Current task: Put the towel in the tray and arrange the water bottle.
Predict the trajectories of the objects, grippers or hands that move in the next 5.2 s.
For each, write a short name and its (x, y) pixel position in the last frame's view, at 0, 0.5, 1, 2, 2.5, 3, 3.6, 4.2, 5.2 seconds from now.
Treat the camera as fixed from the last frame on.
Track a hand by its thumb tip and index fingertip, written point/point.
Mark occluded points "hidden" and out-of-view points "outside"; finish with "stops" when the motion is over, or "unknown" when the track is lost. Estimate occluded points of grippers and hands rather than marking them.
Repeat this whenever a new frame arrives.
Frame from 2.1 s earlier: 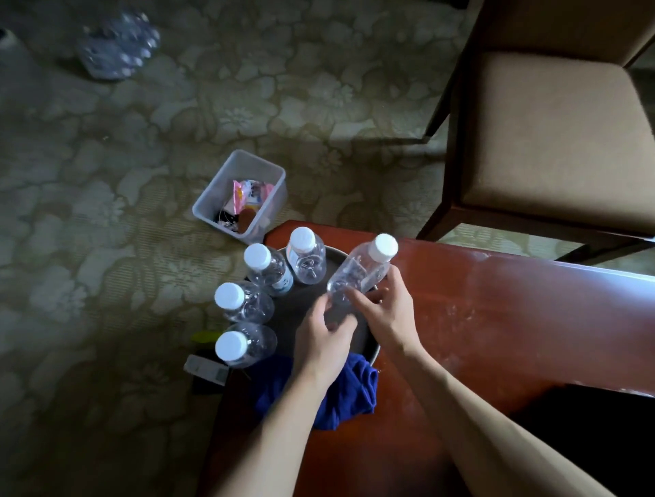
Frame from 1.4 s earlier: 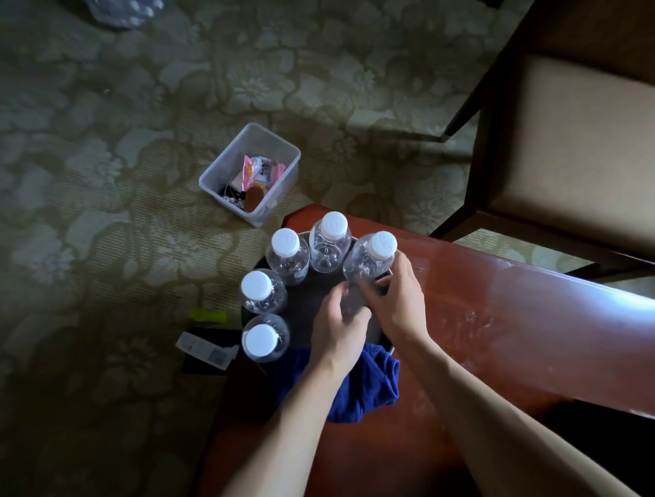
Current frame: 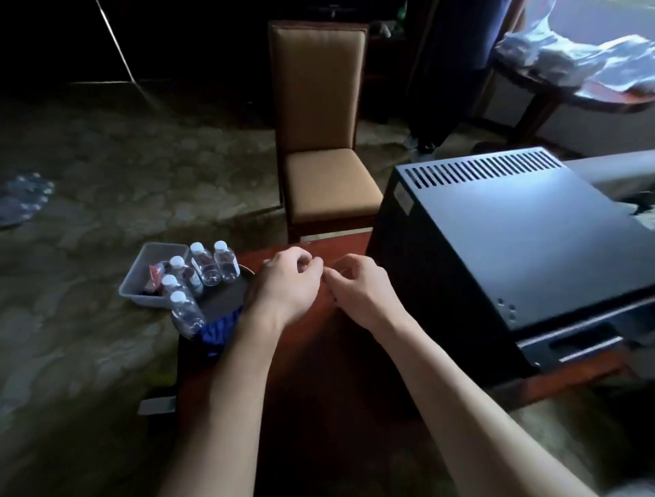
clear water bottle with white cap: hidden hidden (555, 296) (555, 296) (555, 296) (555, 296) (556, 303) (562, 317) outside
clear water bottle with white cap: hidden hidden (548, 262) (548, 262) (548, 262) (548, 262) (537, 253) (563, 286) outside
left hand: (318, 254)/(319, 261) outside outside outside outside (615, 251)/(619, 263) (561, 275)/(570, 286) (584, 291)/(579, 311) outside
right hand: (323, 265)/(327, 279) outside outside outside outside (614, 236)/(613, 240) (542, 257)/(534, 249) (570, 291)/(553, 280) outside

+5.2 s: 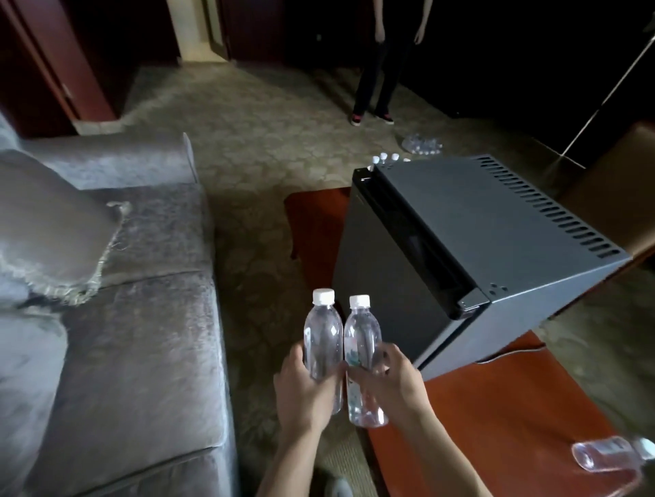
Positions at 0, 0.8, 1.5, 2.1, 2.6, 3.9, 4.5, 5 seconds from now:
clear water bottle with white cap: (323, 348) (281, 244) (290, 162) (341, 139) (364, 151) (389, 190) (391, 183) (392, 182)
clear water bottle with white cap: (364, 361) (310, 248) (309, 170) (354, 149) (378, 156) (405, 190) stops
left hand: (349, 355)/(310, 340) (296, 241)/(273, 236) (298, 162)/(287, 160) (344, 142)/(339, 138) (361, 152)/(361, 149) (389, 193)/(389, 186) (392, 187)/(389, 180) (393, 187)/(390, 180)
right hand: (344, 365)/(366, 354) (295, 247)/(314, 244) (297, 170)/(314, 170) (343, 148)/(358, 152) (367, 156)/(379, 157) (397, 189)/(411, 192) stops

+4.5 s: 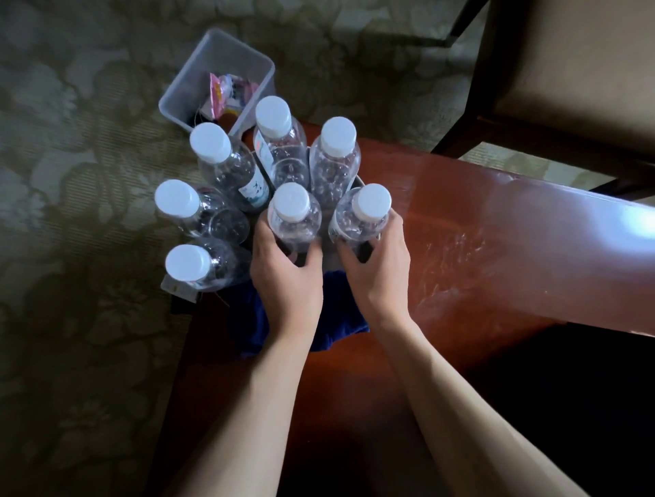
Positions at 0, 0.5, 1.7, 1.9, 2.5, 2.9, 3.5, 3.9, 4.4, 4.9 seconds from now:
left hand: (317, 235)/(275, 211) (316, 229)/(271, 205) (335, 343)/(327, 323) outside unknown
right hand: (335, 233)/(375, 202) (339, 227)/(378, 193) (396, 326)/(399, 326) outside unknown

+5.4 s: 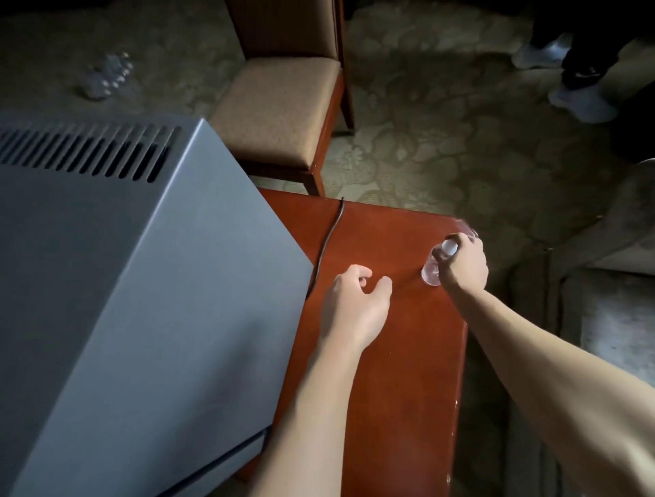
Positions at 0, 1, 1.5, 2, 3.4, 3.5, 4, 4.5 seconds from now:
clear water bottle with white cap: (439, 263) outside outside outside outside outside (18, 208) (58, 206)
left hand: (385, 271)/(371, 263) outside outside outside outside outside outside outside/(5, 212)
right hand: (442, 250)/(446, 240) outside outside outside outside outside outside (15, 198)/(33, 186)

